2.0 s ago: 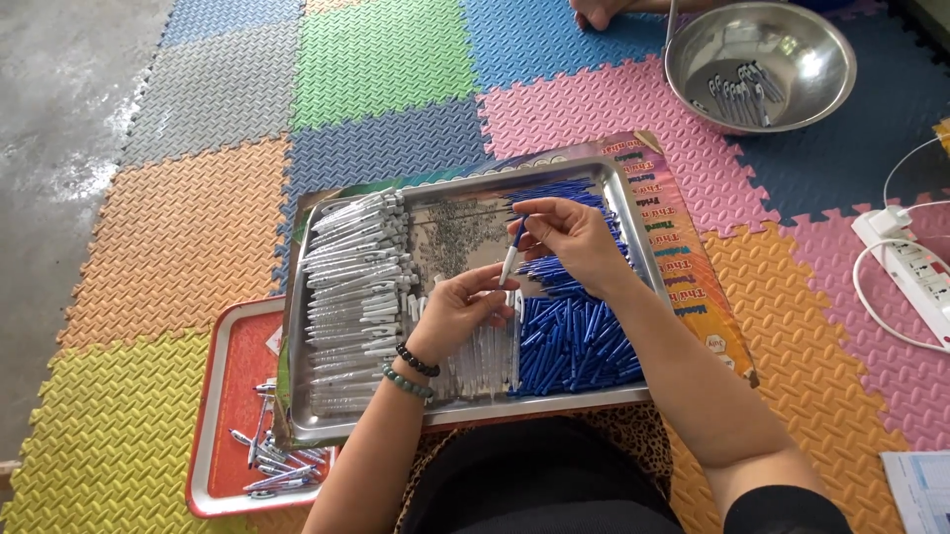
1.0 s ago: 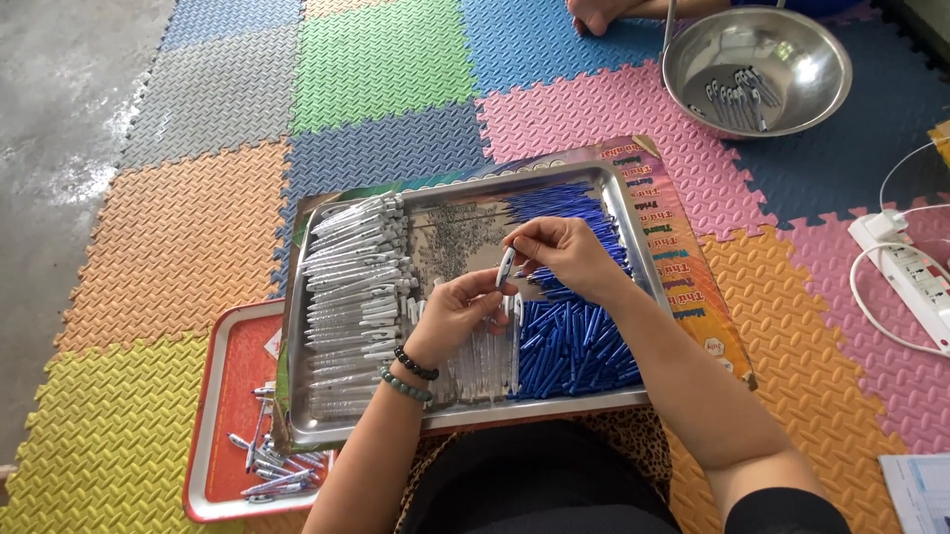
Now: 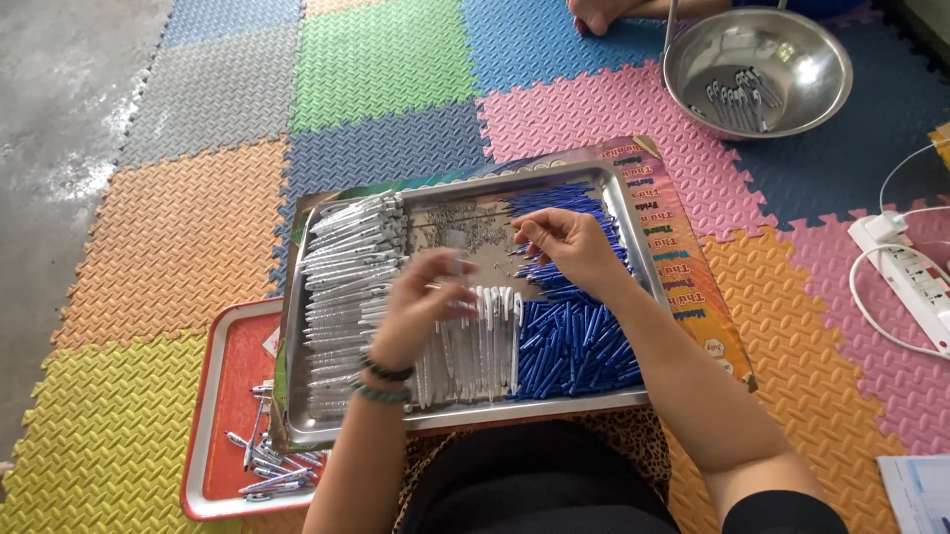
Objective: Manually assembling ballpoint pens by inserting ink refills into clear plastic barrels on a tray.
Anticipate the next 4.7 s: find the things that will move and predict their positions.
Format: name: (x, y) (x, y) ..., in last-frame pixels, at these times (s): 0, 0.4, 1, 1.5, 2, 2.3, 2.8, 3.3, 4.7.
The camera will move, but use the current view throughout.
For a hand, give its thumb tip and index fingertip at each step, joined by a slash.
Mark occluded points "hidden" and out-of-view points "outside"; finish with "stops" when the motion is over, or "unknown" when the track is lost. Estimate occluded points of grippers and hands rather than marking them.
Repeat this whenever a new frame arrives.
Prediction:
clear pen barrel with white clip: (457, 270) (199, 396) hidden hidden hidden hidden hidden hidden hidden
clear pen barrel with white clip: hidden hidden hidden hidden hidden hidden (367, 299) (491, 289) (495, 286)
left hand: (459, 278)/(460, 251) (206, 390)/(176, 377) (213, 375)/(182, 359) (369, 370)/(368, 342) (377, 380)/(369, 364) (374, 381)/(368, 364) (377, 317)/(366, 275) (501, 284)/(492, 253) (507, 288)/(489, 257)
right hand: (524, 227)/(515, 228) (514, 267)/(516, 262) (518, 258)/(509, 251) (515, 254)/(509, 247) (514, 253)/(508, 247) (516, 254)/(509, 247) (513, 255)/(505, 248) (509, 247)/(507, 234) (503, 258)/(501, 258)

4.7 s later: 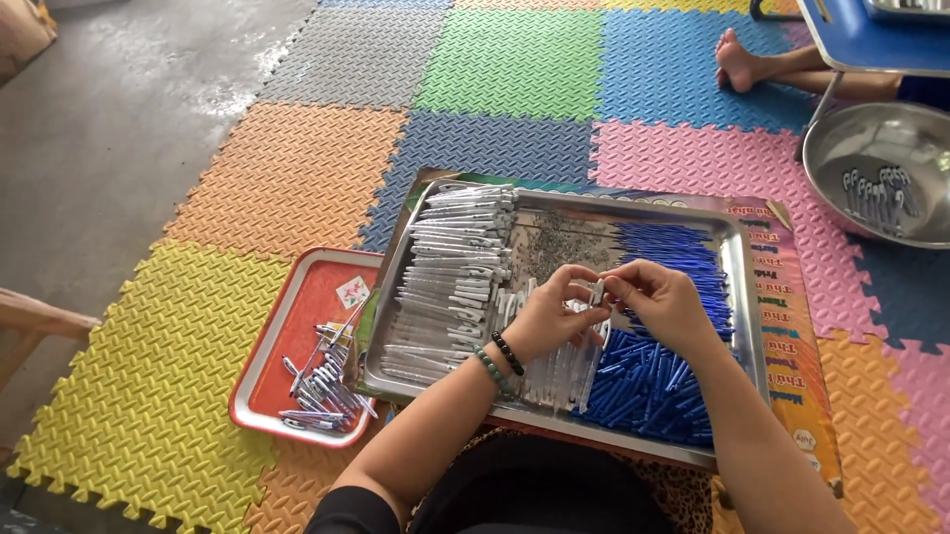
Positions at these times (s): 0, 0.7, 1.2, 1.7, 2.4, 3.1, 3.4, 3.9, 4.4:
thin blue ink refill: hidden (664, 289) (629, 269) (616, 296) hidden hidden hidden hidden hidden
blue plastic pen plunger: hidden hidden hidden hidden (635, 271) (649, 272) (620, 278) stops
left hand: (605, 312)/(593, 277) (578, 288)/(583, 266) (591, 304)/(595, 277) (596, 320)/(606, 297) (592, 308)/(600, 272) (591, 299)/(592, 263) (598, 317)/(602, 282) (598, 324)/(605, 296) (596, 321)/(604, 302)
right hand: (609, 283)/(606, 282) (670, 296)/(671, 292) (644, 269)/(641, 265) (623, 283)/(619, 279) (638, 281)/(638, 273) (650, 269)/(649, 276) (628, 277)/(630, 272) (616, 277)/(624, 260) (625, 266)/(631, 260)

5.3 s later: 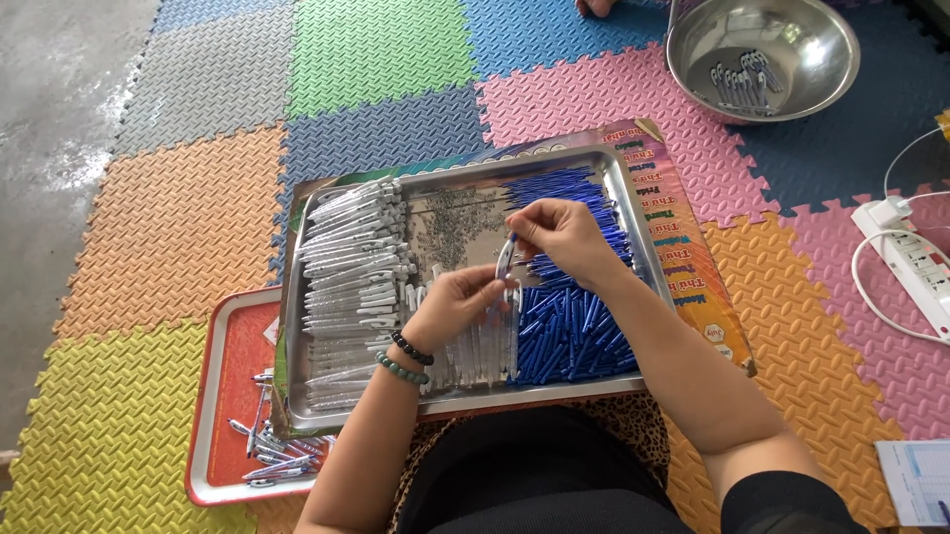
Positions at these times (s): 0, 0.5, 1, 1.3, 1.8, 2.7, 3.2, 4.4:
clear pen barrel with white clip: (502, 271) (502, 267) (504, 270) (502, 268) (285, 274) hidden hidden hidden
left hand: (499, 284)/(505, 269) (499, 285)/(504, 274) (499, 288)/(506, 277) (501, 286)/(505, 271) (304, 288)/(290, 264) (260, 377)/(250, 365) (371, 388)/(373, 351) (443, 317)/(454, 282)
right hand: (512, 218)/(512, 222) (517, 222)/(513, 229) (518, 226)/(508, 230) (516, 223)/(507, 225) (508, 253)/(512, 248) (512, 237)/(503, 230) (516, 241)/(503, 233) (498, 261)/(497, 247)

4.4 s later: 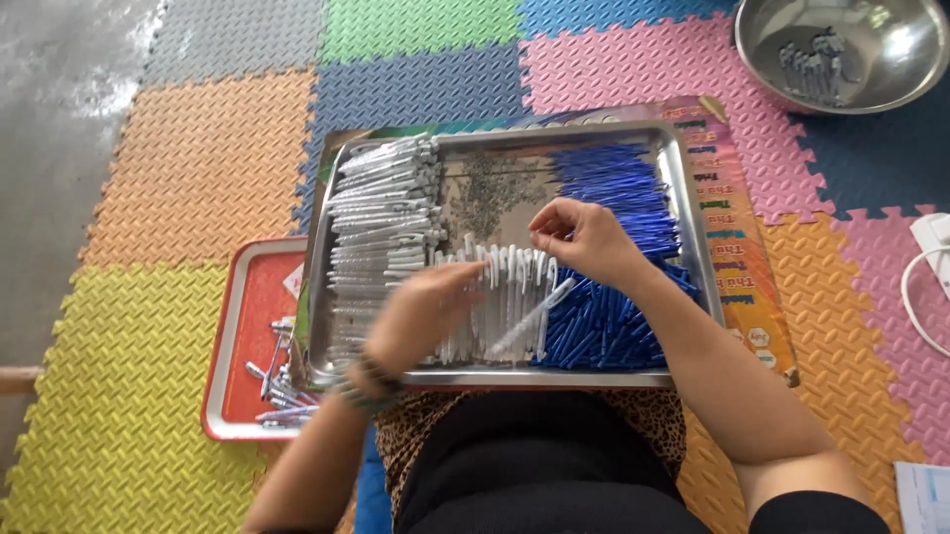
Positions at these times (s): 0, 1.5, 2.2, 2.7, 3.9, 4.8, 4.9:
clear pen barrel with white clip: hidden hidden hidden hidden (546, 234) (533, 262) (532, 262)
bunch of clear pen barrels: (364, 338) (465, 320) (519, 305) (519, 305) hidden hidden hidden
left hand: (473, 297)/(488, 262) (489, 343)/(485, 302) (510, 328)/(484, 262) (504, 311)/(503, 295) (548, 250)/(527, 192) (535, 282)/(534, 208) (535, 281)/(530, 205)
right hand: (535, 245)/(535, 229) (547, 225)/(546, 212) (567, 256)/(561, 248) (570, 242)/(561, 230) (548, 216)/(552, 205) (569, 208)/(567, 205) (600, 214)/(598, 208)

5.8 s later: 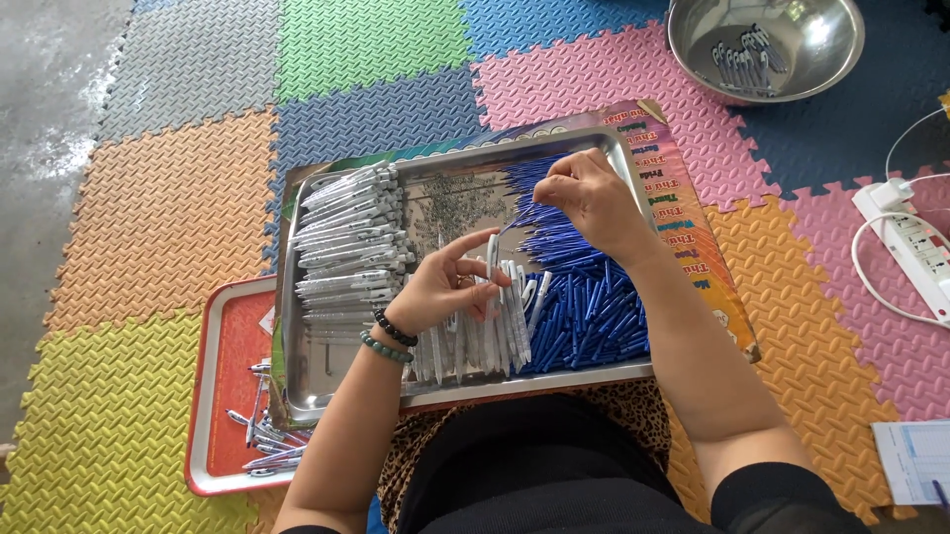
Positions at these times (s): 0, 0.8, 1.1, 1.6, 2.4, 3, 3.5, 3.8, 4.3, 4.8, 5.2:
clear pen barrel with white clip: (491, 271) (495, 292) (495, 293) (478, 258) (484, 260) (492, 277) (448, 269) (445, 263) (426, 250) (426, 246) (464, 205)
thin blue ink refill: (520, 217) (517, 230) (512, 236) (478, 258) (484, 260) (520, 224) (534, 191) (533, 191) (533, 191) (536, 188) (542, 186)
blue plastic pen plunger: hidden hidden hidden (570, 254) (496, 221) (550, 178) (580, 152) (579, 152) (579, 152) (584, 151) (591, 152)
left hand: (492, 287)/(493, 228) (494, 317)/(514, 260) (493, 313)/(511, 255) (483, 278)/(463, 200) (485, 281)/(471, 203) (486, 295)/(501, 239) (453, 248)/(465, 229) (448, 244)/(462, 230) (434, 237)/(447, 233) (429, 228)/(449, 225) (480, 207)/(485, 218)
right hand: (543, 198)/(532, 197) (535, 189)/(541, 162) (522, 205)/(520, 170) (573, 265)/(570, 258) (500, 230)/(496, 222) (546, 168)/(542, 172) (574, 152)/(570, 155) (575, 152)/(568, 154) (574, 152)/(570, 156) (571, 154)/(571, 151) (578, 154)/(577, 150)

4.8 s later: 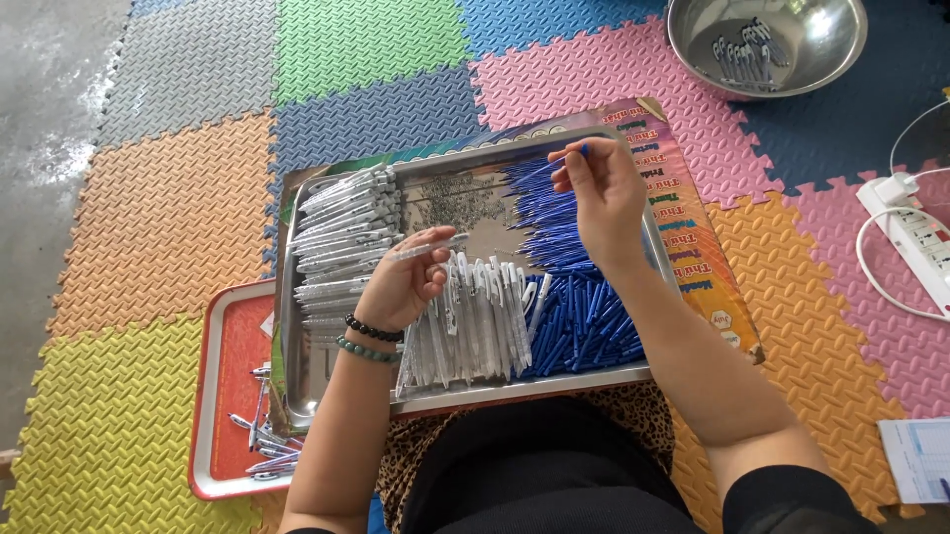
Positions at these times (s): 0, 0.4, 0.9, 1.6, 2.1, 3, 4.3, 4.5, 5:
clear pen barrel with white clip: (426, 249) (464, 207) (455, 200) (432, 212) (429, 214) (431, 212) (491, 255) (498, 275) (496, 273)
thin blue ink refill: (534, 190) (540, 187) hidden hidden hidden hidden (544, 195) (533, 203) (517, 210)
blue plastic pen plunger: (582, 151) (588, 152) (582, 149) hidden hidden hidden (595, 154) (593, 154) (556, 168)
left hand: (429, 232)/(448, 228) (480, 208)/(485, 220) (476, 212)/(482, 206) (449, 212)/(459, 209) (450, 213)/(460, 210) (445, 206)/(454, 207) (492, 263)/(485, 211) (501, 287)/(504, 229) (496, 278)/(502, 227)
right hand: (569, 155)/(569, 151) (575, 154)/(574, 151) (571, 153)/(570, 148) (505, 218)/(499, 226) (498, 225)/(495, 237) (498, 220)/(499, 224) (579, 145)/(583, 140) (576, 145)/(580, 142) (539, 164)/(540, 160)

